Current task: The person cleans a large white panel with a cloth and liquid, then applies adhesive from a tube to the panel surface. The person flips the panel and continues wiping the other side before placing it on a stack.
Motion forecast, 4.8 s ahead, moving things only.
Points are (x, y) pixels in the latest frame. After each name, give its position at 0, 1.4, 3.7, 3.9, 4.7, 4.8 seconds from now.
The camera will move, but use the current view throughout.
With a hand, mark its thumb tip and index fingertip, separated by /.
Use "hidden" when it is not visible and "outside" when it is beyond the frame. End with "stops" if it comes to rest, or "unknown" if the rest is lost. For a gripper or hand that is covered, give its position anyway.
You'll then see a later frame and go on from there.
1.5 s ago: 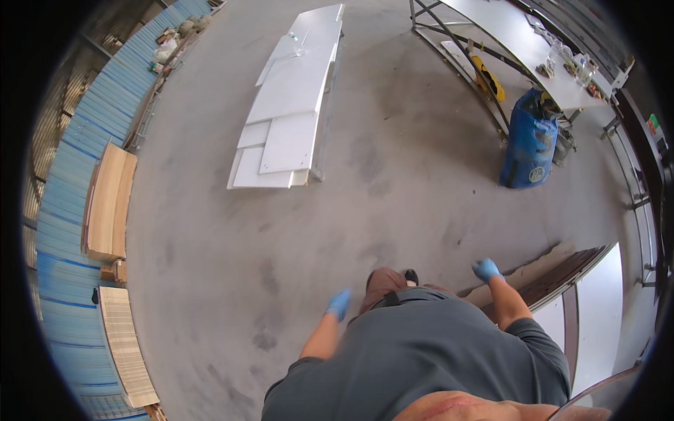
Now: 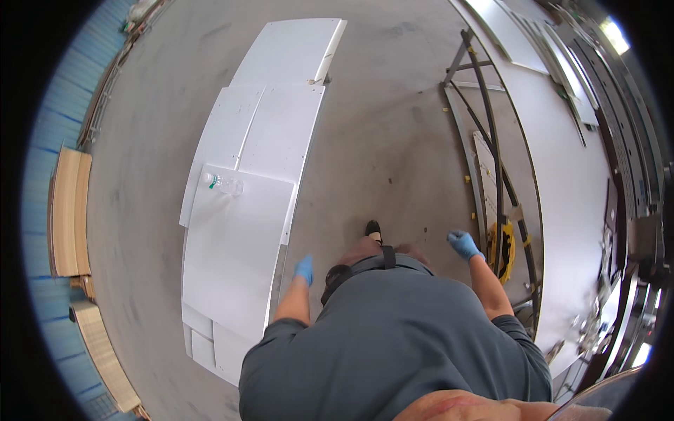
large white panel with corner holes: (289, 53) (296, 54) (328, 5) outside (474, 82) (494, 125)
left hand: (308, 255)/(314, 264) (315, 84)/(318, 98) (273, 40)/(272, 51) (279, 28)/(270, 28) (413, 3)/(409, 17) (446, 18)/(439, 35)
right hand: (450, 235)/(450, 237) (347, 22)/(349, 20) outside outside (461, 184)/(436, 192) (459, 245)/(433, 245)

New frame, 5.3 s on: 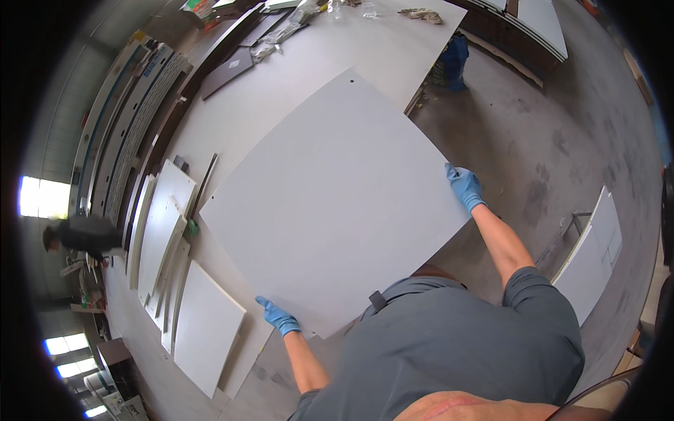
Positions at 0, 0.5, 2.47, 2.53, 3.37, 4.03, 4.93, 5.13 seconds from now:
large white panel with corner holes: (332, 202) (337, 153) (315, 110) stops
clear plastic bottle with black cap: (371, 11) (371, 11) (343, 9) (341, 11) (294, 41) stops
large beige wiping cloth: (421, 15) (421, 15) outside outside (330, 29) (321, 31) (356, 3) outside
small dirty brown rag: hidden hidden (338, 18) (338, 18) (338, 18) (337, 22) (349, 21) (341, 32)
left hand: (256, 295)/(274, 293) (266, 235)/(275, 243) (355, 5)/(331, 7) (352, 7)/(333, 9) (293, 36)/(277, 45) (336, 20)/(330, 20) (353, 16)/(350, 16) (344, 26)/(342, 29)
right hand: (445, 164)/(453, 180) (419, 104)/(429, 119) outside outside (343, 41)/(336, 36) (331, 40)/(325, 40) (366, 7)/(360, 6) outside

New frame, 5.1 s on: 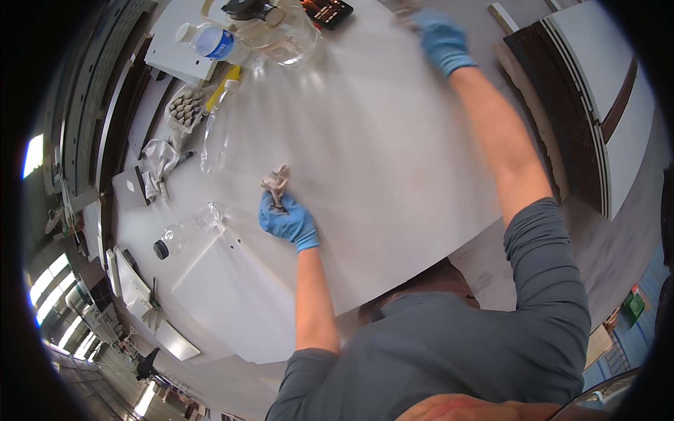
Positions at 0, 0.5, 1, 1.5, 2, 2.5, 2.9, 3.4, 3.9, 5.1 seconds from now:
large white panel with corner holes: (242, 298) (242, 298) (242, 298) (242, 298) (242, 298) (242, 298) (242, 298) (242, 298) (254, 295) (265, 286)
large beige wiping cloth: (411, 13) (399, 42) (500, 208) (333, 103) (406, 228) (388, 137) (515, 120) (550, 168) (403, 193) (434, 288)
small dirty brown rag: (276, 186) (281, 177) (409, 275) (293, 256) (287, 239) (246, 108) (250, 118) stops
left hand: (280, 187)/(279, 180) (288, 186)/(280, 185) (396, 273)/(398, 263) (291, 269)/(288, 262) (288, 255)/(282, 250) (265, 138)/(231, 129) (298, 256)/(273, 250) (311, 297)/(289, 295) (291, 334)/(295, 338) (300, 335)/(306, 325)
right hand: (425, 26)/(421, 22) (401, 58)/(387, 42) (513, 222)/(509, 211) (330, 122)/(326, 99) (433, 243)/(423, 235) (412, 153)/(404, 143) (501, 139)/(500, 126) (549, 161)/(546, 151) (430, 207)/(427, 192) (433, 284)/(426, 273)

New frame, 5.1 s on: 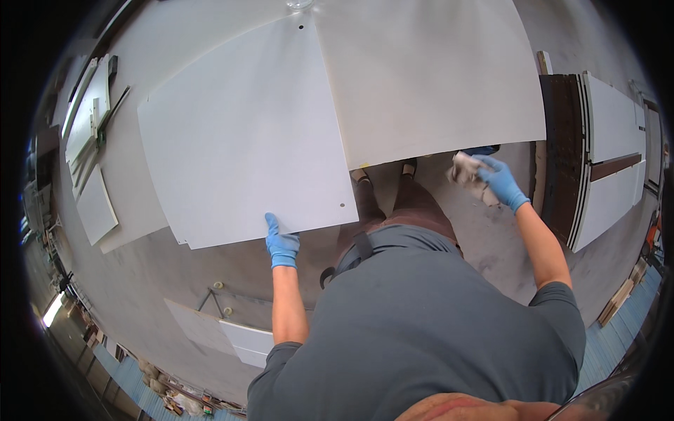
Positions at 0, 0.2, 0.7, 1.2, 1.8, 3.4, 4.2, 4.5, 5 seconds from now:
large white panel with corner holes: (251, 142) (264, 135) (316, 127) (348, 118) stops
large beige wiping cloth: (472, 177) (477, 149) (523, 125) (503, 109) (524, 91) (510, 98) (508, 88) (504, 87) (507, 95)
left hand: (267, 213)/(277, 207) (290, 210)/(298, 204) (347, 199)/(356, 194) (432, 146)/(446, 145) (477, 87)/(484, 90) (509, 74)/(505, 68) (491, 123)/(497, 111) (489, 121)/(493, 112) (491, 132)/(496, 123)
right hand: (474, 169)/(466, 160) (501, 148)/(485, 141) (547, 127)/(533, 116) (511, 144)/(504, 126) (537, 109)/(533, 95) (523, 81)/(516, 88) (512, 134)/(515, 130) (505, 135)/(510, 121) (506, 139)/(513, 132)

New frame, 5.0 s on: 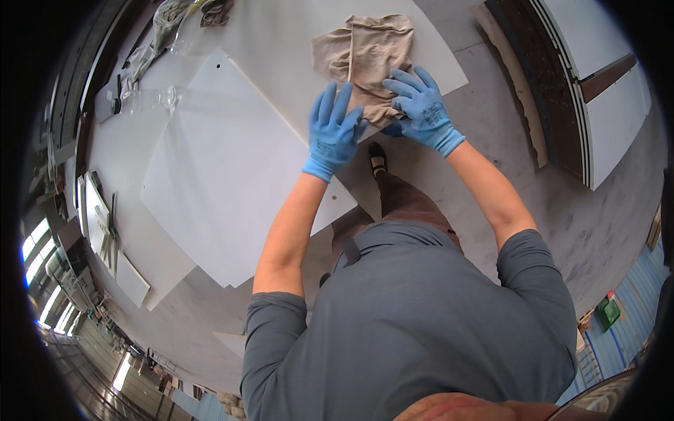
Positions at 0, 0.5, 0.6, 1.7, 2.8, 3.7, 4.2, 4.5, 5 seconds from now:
large beige wiping cloth: (368, 65) (389, 39) (398, 28) (380, 44) (371, 61) (329, 105) (248, 158) (248, 140) (285, 60)
left hand: (365, 120)/(362, 109) (359, 41)/(362, 24) outside (351, 95)/(363, 82) (307, 147)/(289, 130) (319, 132)/(312, 123) (247, 172)/(267, 177) (205, 146)/(208, 147) (170, 171)/(151, 182)
right hand: (397, 115)/(397, 103) (421, 19)/(423, 4) outside (406, 94)/(412, 84) (386, 74)/(376, 64) (340, 94)/(337, 93) (259, 140)/(248, 144) (258, 132)/(253, 122) (274, 79)/(284, 58)

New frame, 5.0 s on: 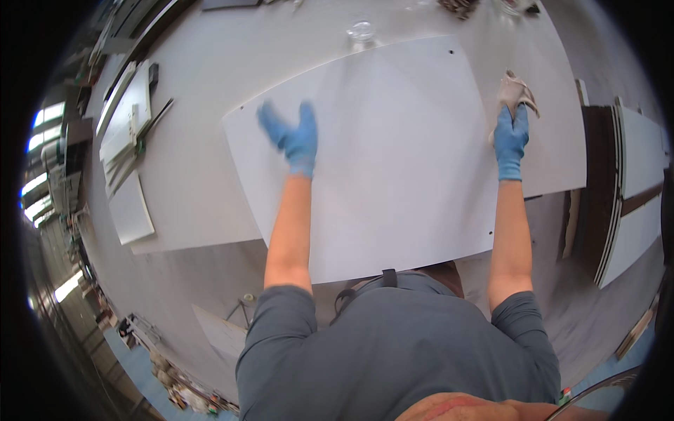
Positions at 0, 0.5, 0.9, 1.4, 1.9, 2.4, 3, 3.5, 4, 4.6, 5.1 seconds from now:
large beige wiping cloth: (514, 100) (320, 73) (290, 292) (305, 60) (340, 325) (307, 253) (277, 83) (395, 268) (370, 61) (458, 64) (401, 46)
left hand: (309, 109)/(266, 107) (265, 254)/(276, 246) (251, 323)/(255, 305) (289, 298)/(302, 286) (289, 318)/(299, 301) (301, 276)/(308, 264) (315, 262)/(319, 257) (303, 269)/(312, 256) (298, 270)/(306, 258) stops
right hand: (499, 107)/(507, 96) (313, 86)/(307, 74) (289, 301)/(285, 300) (318, 84)/(316, 77) (327, 316)/(325, 310) (320, 252)/(305, 251) (298, 87)/(279, 78) (408, 269)/(396, 273) (383, 74)/(373, 58) (463, 78)/(465, 69) (364, 64)/(397, 30)

